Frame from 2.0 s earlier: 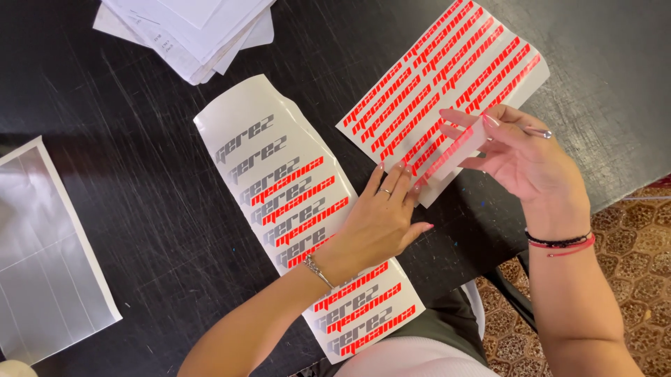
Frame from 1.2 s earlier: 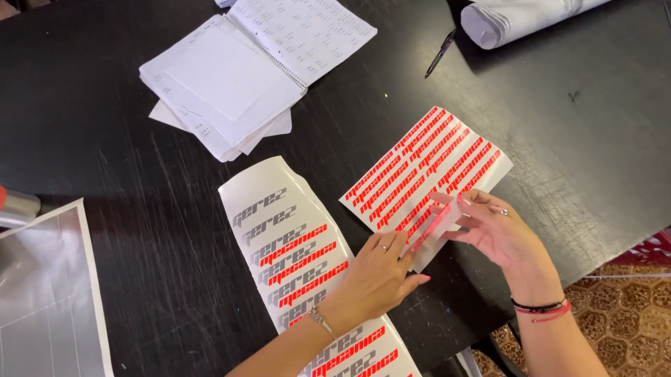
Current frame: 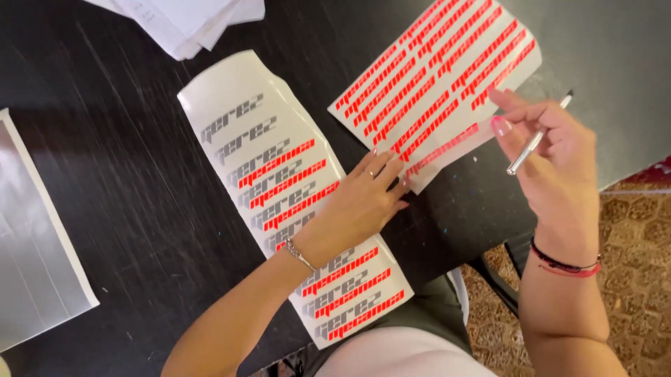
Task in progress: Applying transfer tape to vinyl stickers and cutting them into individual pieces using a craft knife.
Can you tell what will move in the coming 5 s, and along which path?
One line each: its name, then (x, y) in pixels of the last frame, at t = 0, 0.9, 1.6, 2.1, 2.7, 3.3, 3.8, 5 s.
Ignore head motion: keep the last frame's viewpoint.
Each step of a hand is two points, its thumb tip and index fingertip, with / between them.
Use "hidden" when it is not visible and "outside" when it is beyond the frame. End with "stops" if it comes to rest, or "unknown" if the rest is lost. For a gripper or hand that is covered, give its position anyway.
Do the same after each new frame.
silver craft knife: (539, 134) (505, 210) (442, 156) (359, 154) (350, 148) (353, 149) (349, 140) (360, 152)
sheet of red 'mecanica' decals: (435, 86) (456, 75) stops
transfer tape strip with red lettering: (453, 150) (423, 192) (347, 192) (301, 237) (301, 193) (313, 198) (278, 164) (284, 165)
left hand: (406, 203)/(407, 180) (364, 210)/(362, 186) (306, 243)/(322, 228) (280, 309)/(303, 313) (287, 226)/(285, 205) (306, 235)/(309, 213) (238, 226)/(224, 184) (251, 200)/(246, 183)
right hand: (493, 124)/(496, 123) (453, 186)/(466, 178) (382, 135)/(407, 124) (308, 149)/(330, 141) (303, 148)/(312, 143) (316, 134)/(324, 127) (310, 123)/(323, 117) (320, 137)/(332, 130)

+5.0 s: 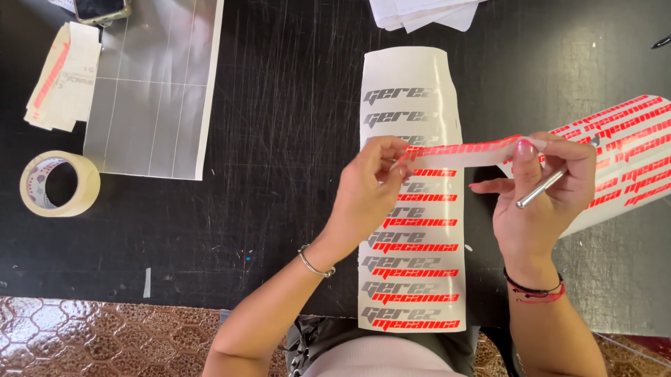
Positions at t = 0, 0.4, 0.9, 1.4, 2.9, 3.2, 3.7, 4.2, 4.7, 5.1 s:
silver craft knife: (556, 176) (544, 159) (488, 134) (493, 116) (491, 153) stops
long white sheet of 'Gerez mecanica' stickers: (412, 191) (412, 191) (412, 191) (427, 165) (435, 206) stops
transfer tape strip with red lettering: (463, 153) (453, 127) (416, 129) (424, 123) (416, 170) stops
left hand: (403, 166)/(407, 150) (387, 125)/(384, 125) (372, 132)/(366, 135) (379, 126)/(380, 125) (372, 193)/(372, 195) (372, 191)/(370, 196) stops
right hand: (526, 146)/(538, 146) (518, 123)/(528, 127) (457, 119)/(469, 128) (464, 109)/(477, 114) (455, 149)/(466, 153) stops

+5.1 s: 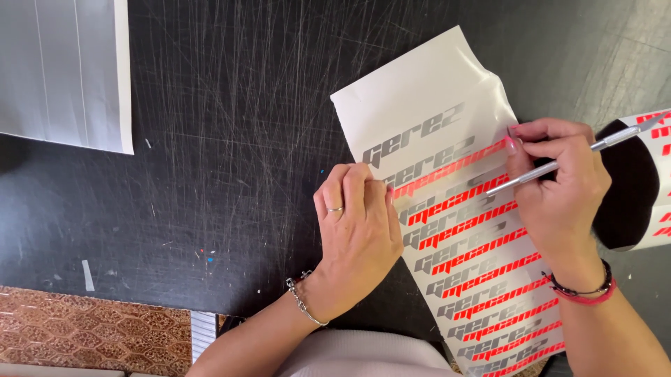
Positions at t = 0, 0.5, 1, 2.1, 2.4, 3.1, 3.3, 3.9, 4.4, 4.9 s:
transfer tape strip with red lettering: (449, 170) (449, 170) (451, 171) (452, 169) (453, 170) (484, 156) (488, 155) (458, 167) stops
left hand: (382, 191)/(378, 197) (384, 193)/(378, 200) (383, 192)/(379, 197) (366, 197)/(420, 175) (380, 199)/(406, 192) (491, 161)/(468, 156) (476, 166)/(461, 167) (401, 205)/(425, 190) stops

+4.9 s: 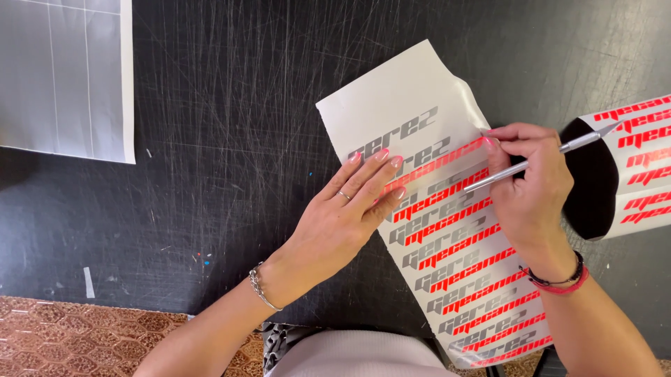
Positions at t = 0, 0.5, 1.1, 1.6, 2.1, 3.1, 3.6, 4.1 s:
silver craft knife: (541, 158) (539, 154) (533, 155) (537, 162) (529, 174) (544, 187) (519, 205) (505, 205)
transfer tape strip with red lettering: (435, 164) (433, 166) (461, 152) (464, 152) (455, 156) (464, 148) stops
left hand: (381, 202)/(404, 185) (380, 202)/(403, 189) (462, 183)/(459, 149) (474, 193)/(475, 135) (441, 170)/(434, 167) (476, 196)/(464, 136) (471, 192)/(467, 141) (471, 195)/(476, 141)
right hand: (494, 138)/(509, 148) (489, 141)/(503, 148) (484, 140)/(499, 149) (493, 150)/(497, 147) (485, 157)/(486, 159) (514, 168)/(517, 153) (507, 173)/(503, 175) (495, 170)/(491, 180)

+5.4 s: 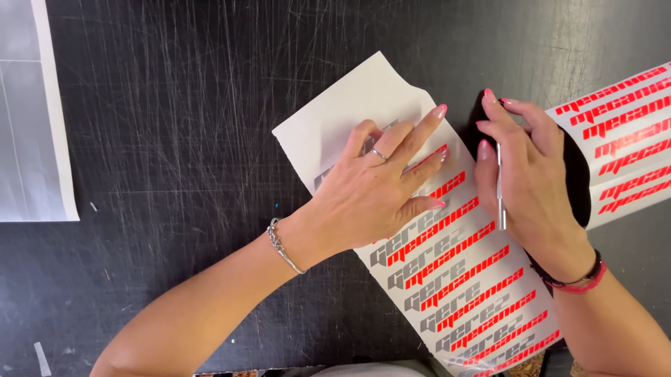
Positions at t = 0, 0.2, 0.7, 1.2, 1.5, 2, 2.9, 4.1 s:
silver craft knife: (500, 178) (515, 181) (531, 182) (496, 184) (494, 187) (491, 191) (478, 192) (469, 194)
left hand: (449, 203)/(434, 156) (447, 204)/(438, 154) (450, 204)/(440, 154) (450, 201)/(433, 155) (448, 201)/(416, 175) (442, 201)/(412, 190) (404, 201)/(426, 195) (425, 242)/(409, 189)
right hand: (489, 140)/(485, 128) (508, 154)/(508, 120) (520, 151)/(505, 148) (481, 188)/(483, 137) (477, 185)/(481, 140) (476, 182)/(474, 143) (455, 181)/(450, 149) (446, 199)/(450, 147)

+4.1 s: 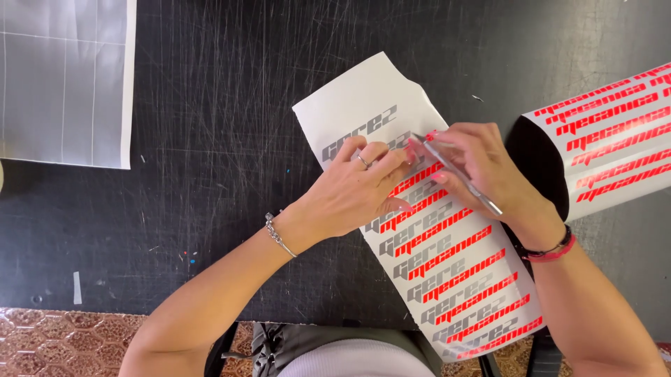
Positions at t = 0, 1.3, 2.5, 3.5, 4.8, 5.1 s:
silver craft knife: (455, 174) (451, 175) (447, 180) (441, 183) (441, 182) (433, 188)
left hand: (413, 209)/(402, 166) (411, 224)/(403, 165) (403, 231)/(382, 170) (396, 217)/(372, 177) (396, 214)/(365, 198) (396, 212)/(365, 196)
right hand: (435, 178)/(439, 133) (432, 178)/(432, 141) (431, 176)/(428, 144) (429, 171)/(414, 141) (423, 182)/(415, 151) (414, 182)/(404, 157)

